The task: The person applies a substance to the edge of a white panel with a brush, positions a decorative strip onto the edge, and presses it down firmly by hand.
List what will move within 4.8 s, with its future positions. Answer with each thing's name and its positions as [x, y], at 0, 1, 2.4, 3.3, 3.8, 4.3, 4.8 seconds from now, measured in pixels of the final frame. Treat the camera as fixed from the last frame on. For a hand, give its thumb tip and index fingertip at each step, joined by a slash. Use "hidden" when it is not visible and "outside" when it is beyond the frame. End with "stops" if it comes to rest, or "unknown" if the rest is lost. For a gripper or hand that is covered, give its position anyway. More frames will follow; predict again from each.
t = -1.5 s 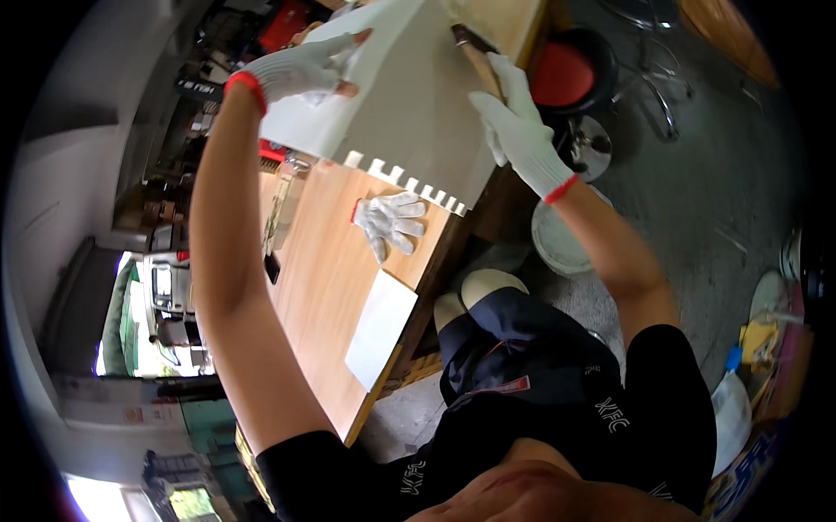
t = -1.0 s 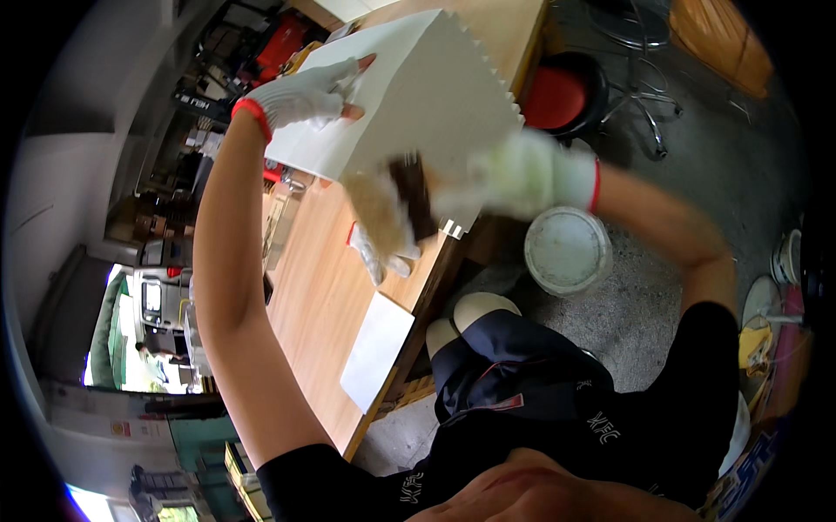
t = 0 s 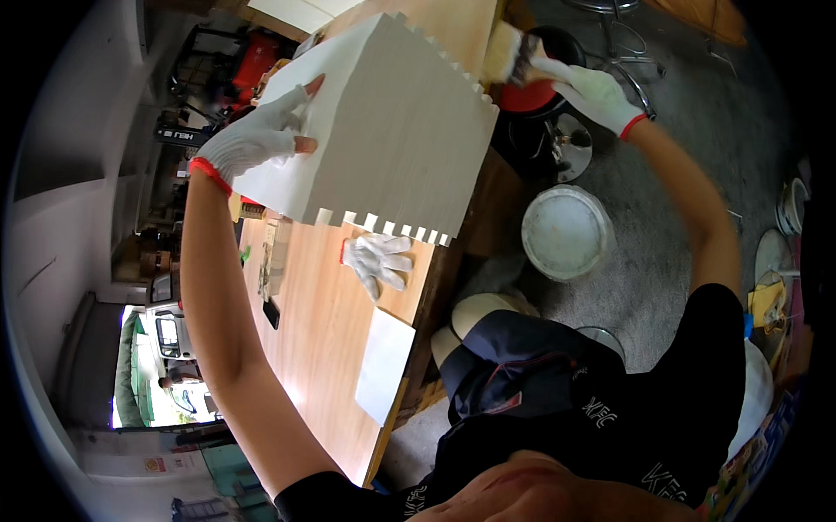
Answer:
wide wooden glue brush: [522, 59] [497, 124] [562, 222] [535, 254] [511, 278] stops
white paper book block: [303, 120] [303, 120] [288, 134] [309, 322] [348, 330] [349, 339] [354, 338]
left hand: [321, 151]/[317, 81] [317, 133]/[314, 88] [261, 185]/[297, 184] [289, 384]/[292, 367] [347, 378]/[346, 366] [393, 401]/[366, 400] [395, 403]/[375, 404]
right hand: [559, 86]/[538, 63] [500, 161]/[504, 140] [564, 251]/[556, 219] [331, 242]/[341, 272] [361, 280]/[374, 279] [409, 313]/[389, 279] [419, 315]/[389, 283]

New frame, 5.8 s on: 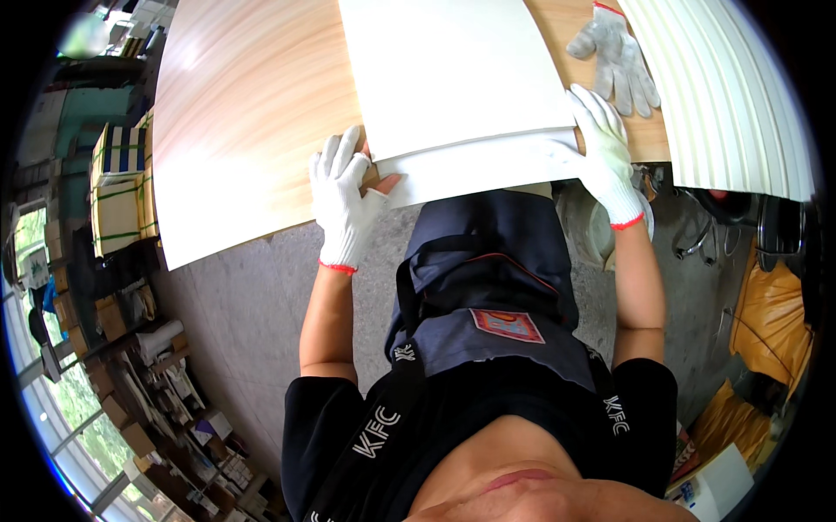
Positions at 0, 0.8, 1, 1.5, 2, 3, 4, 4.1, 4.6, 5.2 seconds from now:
spare white glove with red cuff: [617, 59] [617, 59] [617, 59] [617, 59] [617, 59] [617, 59] [422, 152] [381, 156] [409, 142] [636, 81]
white paper book block: [451, 65] [455, 64] [453, 63] [445, 56] [442, 40] [447, 38] [488, 52] [486, 49] [445, 34] [450, 29]
printed paper strip with white back: [477, 167] [485, 163] [486, 164] [487, 148] [472, 122] [465, 123] [523, 113] [511, 115] [515, 108] [510, 118]
left hand: [393, 181]/[368, 164] [416, 196]/[405, 147] [421, 202]/[413, 146] [406, 168]/[416, 150] [398, 127]/[391, 124] [452, 122]/[462, 101] [435, 94]/[482, 87] [424, 99]/[487, 101] [441, 118]/[456, 99] [455, 157]/[507, 127]
right hand: [546, 144]/[571, 92] [543, 143]/[570, 91] [540, 143]/[569, 89] [515, 112]/[517, 101] [522, 118]/[534, 102] [511, 107]/[529, 102] [446, 156]/[439, 145] [407, 172]/[401, 160] [439, 165]/[427, 148] [566, 111]/[557, 75]

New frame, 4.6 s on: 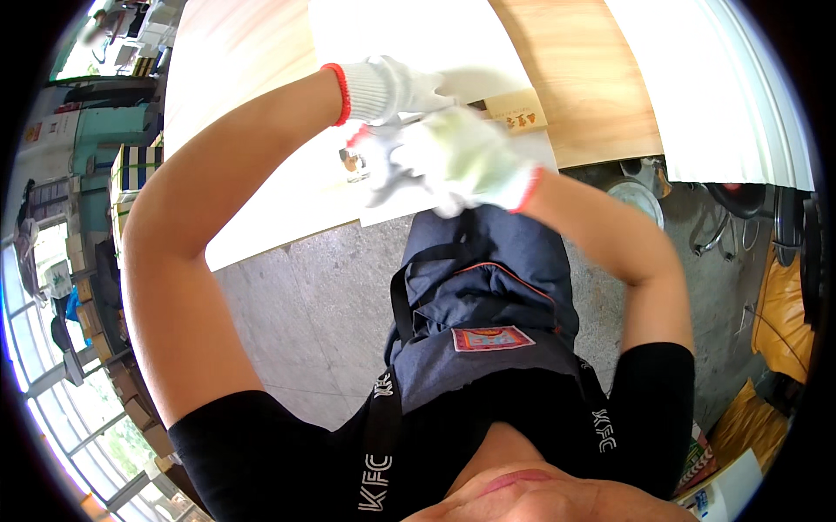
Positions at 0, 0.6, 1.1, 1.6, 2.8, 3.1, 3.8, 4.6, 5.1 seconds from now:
spare white glove with red cuff: [385, 159] [621, 71] [612, 76] stops
white paper book block: [418, 46] [412, 42] [411, 41] [300, 96] [220, 178] stops
white paper book block: hidden hidden [732, 63] hidden hidden hidden hidden [435, 68] [439, 74]
printed paper strip with white back: [490, 115] [472, 124] [437, 122] [321, 166] [236, 259] stops
printed paper strip with white back: [392, 206] [392, 206] [392, 206] [392, 206] [392, 206] [392, 206] [392, 206] [392, 206] [456, 176]
left hand: [423, 131]/[438, 109] [434, 170]/[483, 135] [367, 139]/[374, 135] [272, 180]/[275, 174] unknown
right hand: [420, 178]/[409, 162] [548, 112]/[535, 74] [540, 106]/[528, 76] [390, 87]/[394, 81] [464, 222]/[463, 175] [498, 227]/[499, 190] [554, 223]/[551, 189] [525, 69]/[540, 74] [532, 151]/[556, 96]

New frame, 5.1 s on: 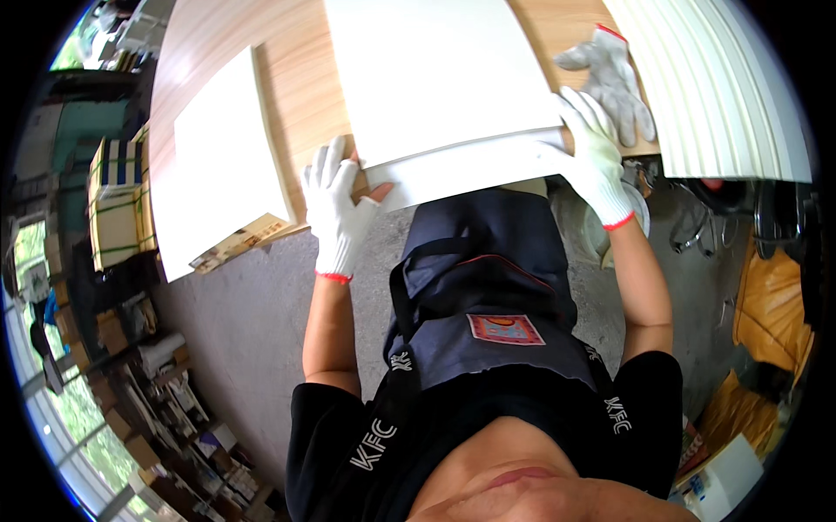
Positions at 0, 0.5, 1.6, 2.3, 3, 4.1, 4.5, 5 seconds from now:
white paper book block: [441, 72] [434, 68] [437, 65] [435, 61] [431, 59] [429, 55] [424, 41] [427, 45]
printed paper strip with white back: [464, 168] [466, 166] [461, 166] [471, 160] [477, 139] [472, 141] [463, 124] [460, 124]
left hand: [385, 187]/[354, 162] [383, 186]/[355, 170] [385, 183]/[356, 161] [407, 191]/[384, 137] [400, 164]/[400, 156] [409, 158]/[399, 153] [406, 135]/[389, 130] [400, 139]/[384, 128]
right hand: [535, 147]/[558, 96] [531, 147]/[552, 91] [538, 144]/[552, 91] [535, 143]/[550, 90] [508, 109]/[512, 93] [516, 147]/[518, 104] [519, 101]/[518, 109] [512, 102]/[514, 99]

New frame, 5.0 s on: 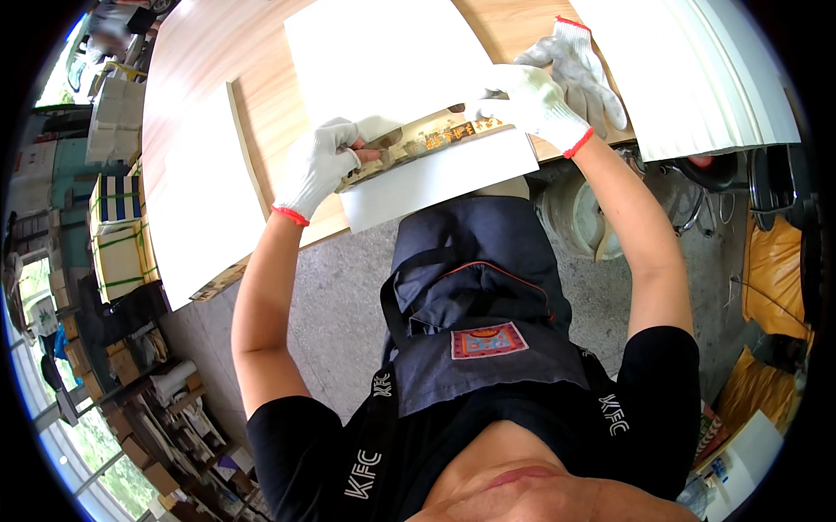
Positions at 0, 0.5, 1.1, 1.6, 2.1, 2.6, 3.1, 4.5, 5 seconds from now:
spare white glove with red cuff: [577, 68] [576, 65] [470, 138] [351, 181] [347, 176] [420, 158] [587, 85] stops
white paper book block: [387, 63] [370, 37] [360, 46] [387, 46] [388, 49] [389, 57] [380, 54] [216, 195] [201, 203]
printed paper strip with white back: [425, 137] [415, 139] [406, 150] [471, 121] [468, 122] [367, 166] [459, 124] [284, 281] [243, 258]
left hand: [372, 158]/[356, 150] [405, 142]/[444, 125] [388, 151]/[450, 124] [394, 122]/[461, 122] [385, 131]/[440, 121] [424, 127]/[407, 112] [412, 151]/[438, 118] [236, 292]/[234, 273] [211, 265]/[207, 263]
right hand: [477, 107]/[479, 104] [496, 93]/[495, 76] [511, 137]/[489, 119] [395, 181]/[384, 176] [368, 182]/[381, 182] [449, 162]/[431, 150] [504, 124]/[487, 93] [349, 86]/[344, 54] [248, 149]/[261, 124]

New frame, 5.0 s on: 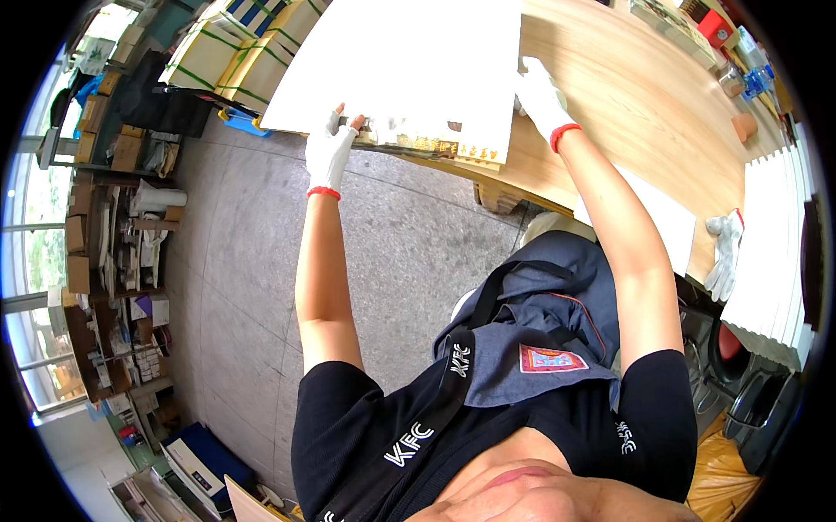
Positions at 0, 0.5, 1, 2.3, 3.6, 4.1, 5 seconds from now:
white paper book block: [425, 63] [429, 70] [477, 47] [521, 65] stops
printed paper strip with white back: [421, 140] [420, 145] [449, 137] hidden [424, 134] stops
left hand: [361, 117]/[347, 113] [355, 120]/[337, 111] [416, 78]/[399, 32] unknown
right hand: [502, 70]/[517, 64] [501, 84]/[516, 90] [515, 88]/[516, 81] [617, 312]/[618, 294] [686, 214]/[705, 200] [656, 235]/[687, 209] [659, 232]/[687, 206]

